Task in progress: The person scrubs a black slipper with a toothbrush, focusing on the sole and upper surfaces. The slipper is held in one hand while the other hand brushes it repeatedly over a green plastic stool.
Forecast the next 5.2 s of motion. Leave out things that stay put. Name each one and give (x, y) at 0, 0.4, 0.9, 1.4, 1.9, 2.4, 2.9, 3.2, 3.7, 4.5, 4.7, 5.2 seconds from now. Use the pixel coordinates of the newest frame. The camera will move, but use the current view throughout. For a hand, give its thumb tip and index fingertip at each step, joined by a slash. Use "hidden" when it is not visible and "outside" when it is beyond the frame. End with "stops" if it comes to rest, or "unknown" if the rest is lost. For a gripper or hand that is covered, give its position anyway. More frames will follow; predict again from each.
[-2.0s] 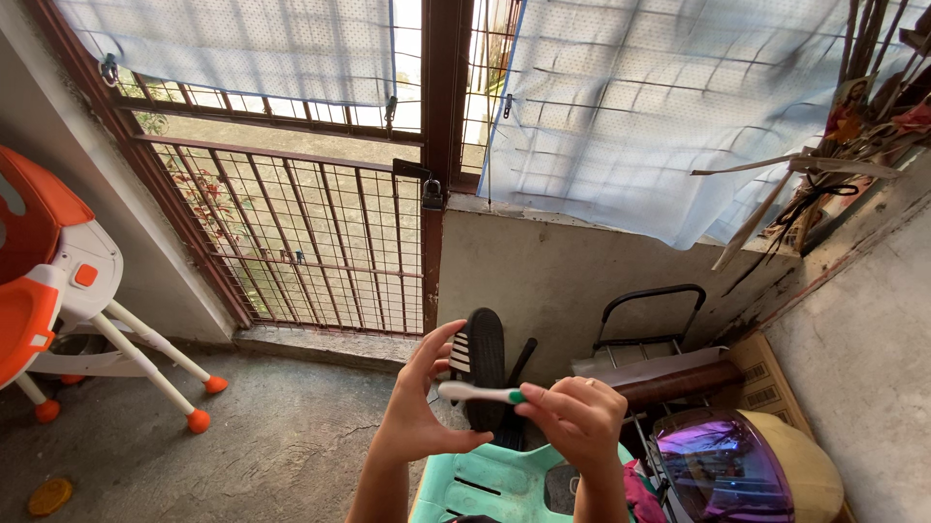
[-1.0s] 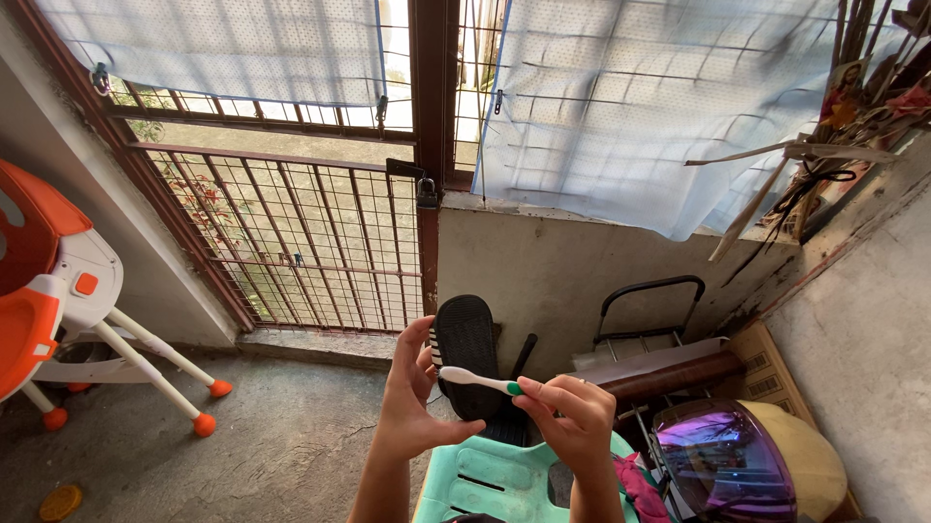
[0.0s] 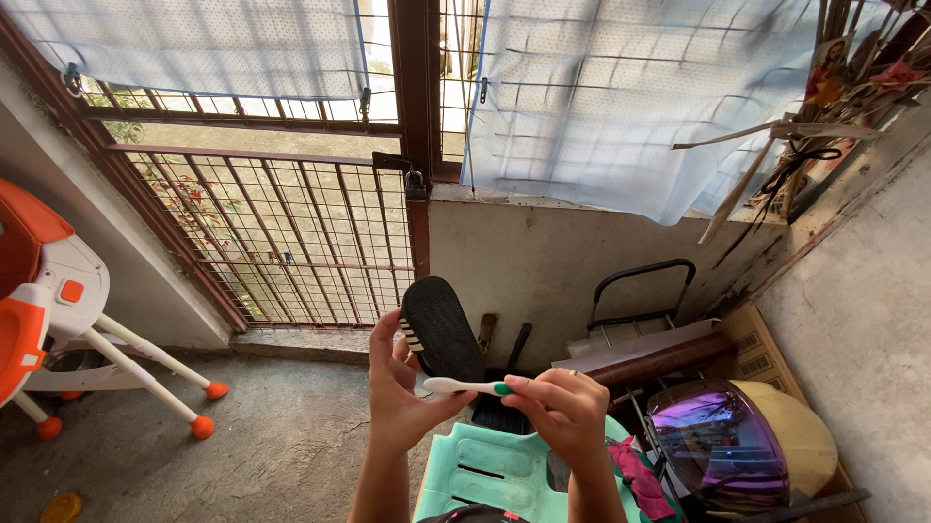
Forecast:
black slipper with white stripes: (441, 337) (437, 335) (411, 324) (399, 320) (397, 320) (403, 322) (410, 324) stops
white and green toothbrush: (492, 388) (511, 373) (496, 377) (511, 343) (510, 364) (495, 383) (503, 381) (517, 369) (518, 350) (521, 355) (497, 377) (496, 351)
left hand: (474, 389)/(406, 306) (468, 389)/(399, 307) (448, 369)/(374, 308) (443, 367)/(351, 311) (444, 365)/(355, 313) (449, 367)/(364, 314) (455, 367)/(367, 315) stops
right hand: (503, 399)/(511, 375) (522, 384)/(529, 364) (508, 389)/(516, 367) (521, 359)/(529, 341) (517, 379)/(525, 358) (505, 395)/(514, 373) (510, 393)/(520, 373) (523, 381)/(534, 359) (527, 366)/(539, 348) (528, 368)/(539, 351) (503, 388)/(513, 367) (507, 366)/(515, 346)

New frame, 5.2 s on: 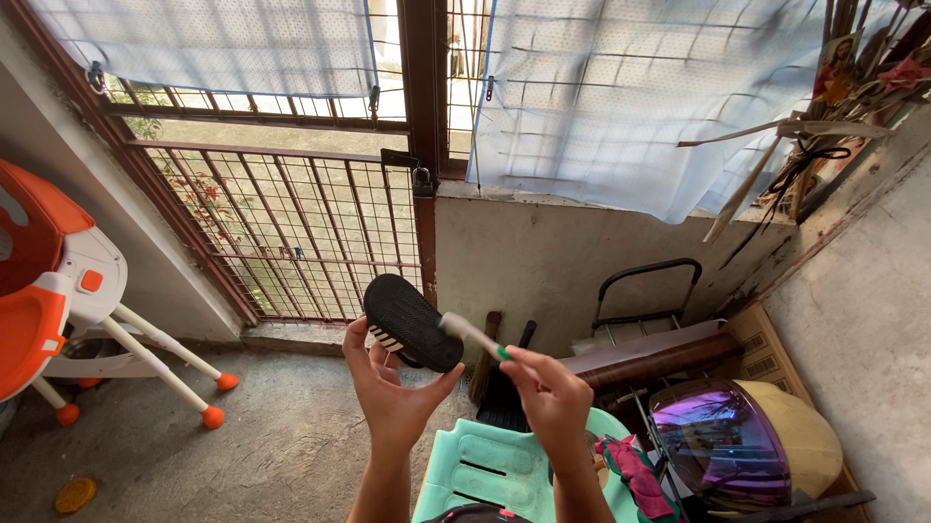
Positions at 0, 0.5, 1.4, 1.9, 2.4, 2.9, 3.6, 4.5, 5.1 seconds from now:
black slipper with white stripes: (412, 324) (409, 326) (415, 331) (438, 331) (444, 329) (444, 334) (446, 337) (438, 332) (442, 338)
white and green toothbrush: (496, 350) (497, 349) (495, 356) (520, 345) (534, 339) (521, 353) (518, 344) (487, 355) (502, 326)
left hand: (459, 368)/(374, 314) (457, 369)/(371, 314) (463, 374)/(379, 321) (482, 378)/(400, 325) (484, 373)/(391, 303) (484, 376)/(398, 306) (482, 378)/(404, 311) (472, 376)/(390, 308) (475, 383)/(405, 310)
right hand: (506, 365)/(515, 345) (505, 363)/(514, 346) (502, 369)/(514, 353) (525, 362)/(534, 346) (540, 357)/(549, 339) (526, 371)/(531, 349) (524, 360)/(533, 338) (509, 369)/(507, 345) (519, 355)/(515, 328)

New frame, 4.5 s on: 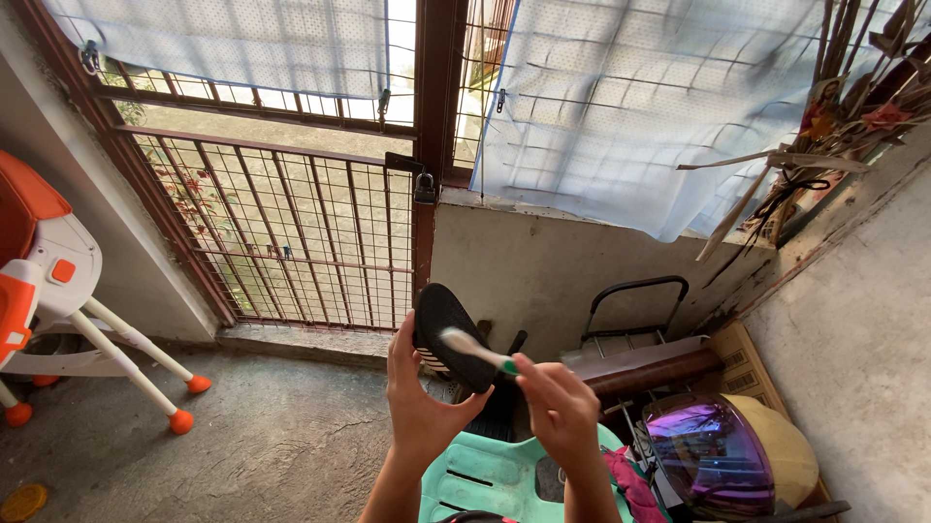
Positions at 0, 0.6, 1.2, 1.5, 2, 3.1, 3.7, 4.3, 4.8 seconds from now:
black slipper with white stripes: (454, 337) (459, 343) (471, 345) (486, 350) (496, 348) (486, 331) (510, 366) (513, 366) (485, 330)
white and green toothbrush: (502, 362) (514, 333) (540, 338) (539, 337) (554, 326) (564, 319) (593, 319) (588, 319) (522, 344)
left hand: (487, 382)/(407, 312) (490, 390)/(423, 314) (496, 392)/(442, 316) (502, 397)/(460, 320) (506, 393)/(480, 322) (511, 389)/(444, 323) (506, 413)/(479, 331) (510, 412)/(486, 338) (496, 376)/(458, 319)
right hand: (524, 377)/(523, 352) (530, 363)/(527, 336) (551, 364)/(555, 337) (553, 367)/(557, 340) (568, 352)/(572, 327) (533, 362)/(524, 337) (564, 349)/(550, 328) (564, 347)/(551, 327) (528, 369)/(532, 338)

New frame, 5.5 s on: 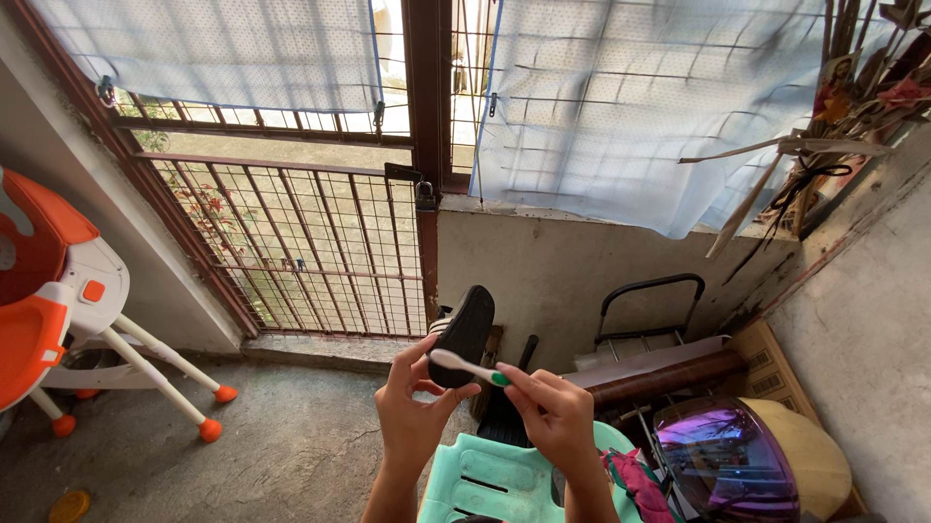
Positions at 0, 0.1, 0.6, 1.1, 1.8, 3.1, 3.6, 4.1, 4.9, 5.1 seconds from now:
black slipper with white stripes: (461, 337) (460, 338) (456, 336) (458, 331) (454, 337) (428, 331) (421, 328) (424, 331) (438, 334) (444, 340)
white and green toothbrush: (492, 376) (502, 360) (504, 363) (502, 362) (488, 384) (515, 356) (506, 368) (508, 355) (475, 391) (509, 346)
left hand: (478, 383)/(435, 334) (478, 384)/(435, 336) (477, 380)/(438, 337) (477, 378)/(440, 335) (476, 386)/(427, 335) (448, 375)/(394, 338) (444, 371)/(389, 336) (450, 375)/(393, 336) (459, 380)/(409, 340) (469, 388)/(419, 345)
right hand: (508, 383)/(505, 359) (514, 376)/(511, 352) (516, 377)/(513, 354) (514, 376)/(511, 353) (504, 395)/(499, 369) (526, 373)/(526, 347) (518, 381)/(517, 355) (520, 372)/(518, 346) (491, 400)/(487, 375) (520, 361)/(520, 339)

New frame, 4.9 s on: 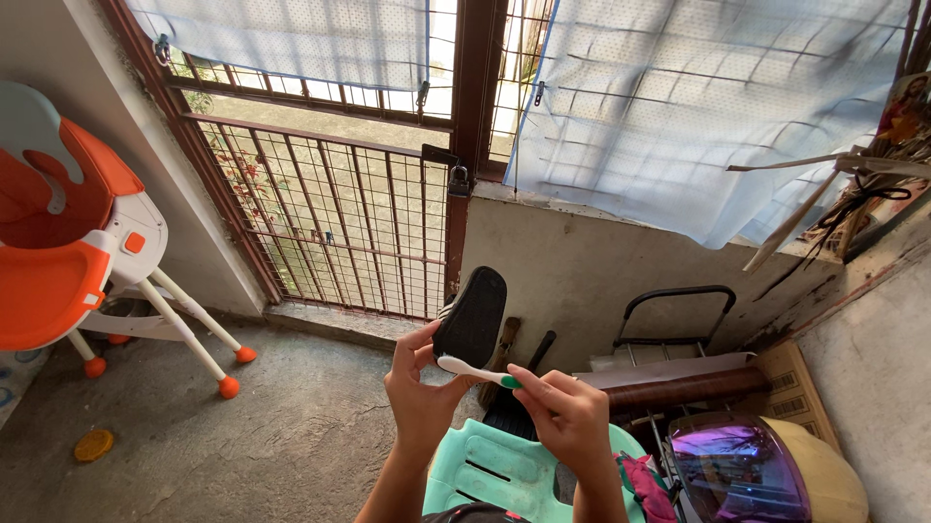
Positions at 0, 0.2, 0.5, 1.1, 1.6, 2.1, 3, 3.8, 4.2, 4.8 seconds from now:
black slipper with white stripes: (470, 320) (476, 326) (485, 326) (495, 335) (486, 332) (478, 328) (478, 326) (465, 321) stops
white and green toothbrush: (502, 379) (538, 339) (537, 339) (565, 346) (577, 343) (560, 356) (550, 351) (538, 377) (536, 385) (540, 373)
left hand: (487, 367)/(440, 323) (496, 376)/(451, 328) (500, 374)/(462, 325) (505, 384)/(469, 329) (495, 383)/(455, 324) (492, 374)/(449, 322) (494, 371)/(446, 322) (481, 366)/(433, 320) stops
right hand: (517, 390)/(515, 365) (547, 355)/(550, 333) (545, 358)/(549, 334) (572, 363)/(573, 341) (583, 361)/(591, 338) (570, 373)/(575, 349) (560, 368)/(568, 345) (549, 392)/(551, 365) (547, 401)/(548, 372) (552, 389)/(551, 363)

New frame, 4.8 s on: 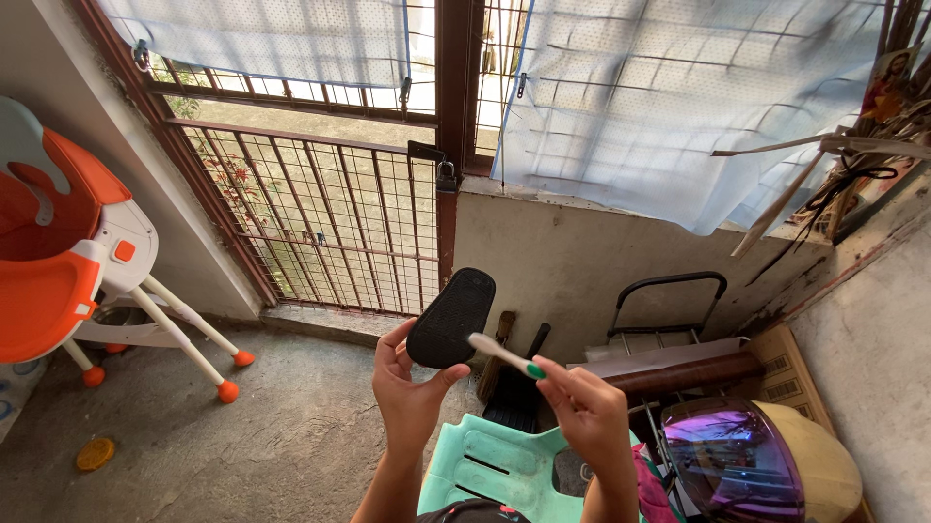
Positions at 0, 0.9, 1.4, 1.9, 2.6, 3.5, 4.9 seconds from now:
black slipper with white stripes: (451, 320) (463, 322) (462, 322) (466, 325) (471, 331) stops
white and green toothbrush: (528, 368) (518, 377) (535, 350) (533, 345) (492, 376) (488, 368) (511, 377)
left hand: (466, 363)/(420, 321) (479, 369)/(431, 322) (479, 369)/(431, 321) (482, 374)/(435, 323) (486, 382)/(441, 328) stops
right hand: (540, 383)/(539, 357) (529, 390)/(526, 366) (547, 365)/(549, 341) (543, 363)/(546, 340) (507, 387)/(507, 362) (502, 379)/(503, 354) (524, 389)/(525, 366)

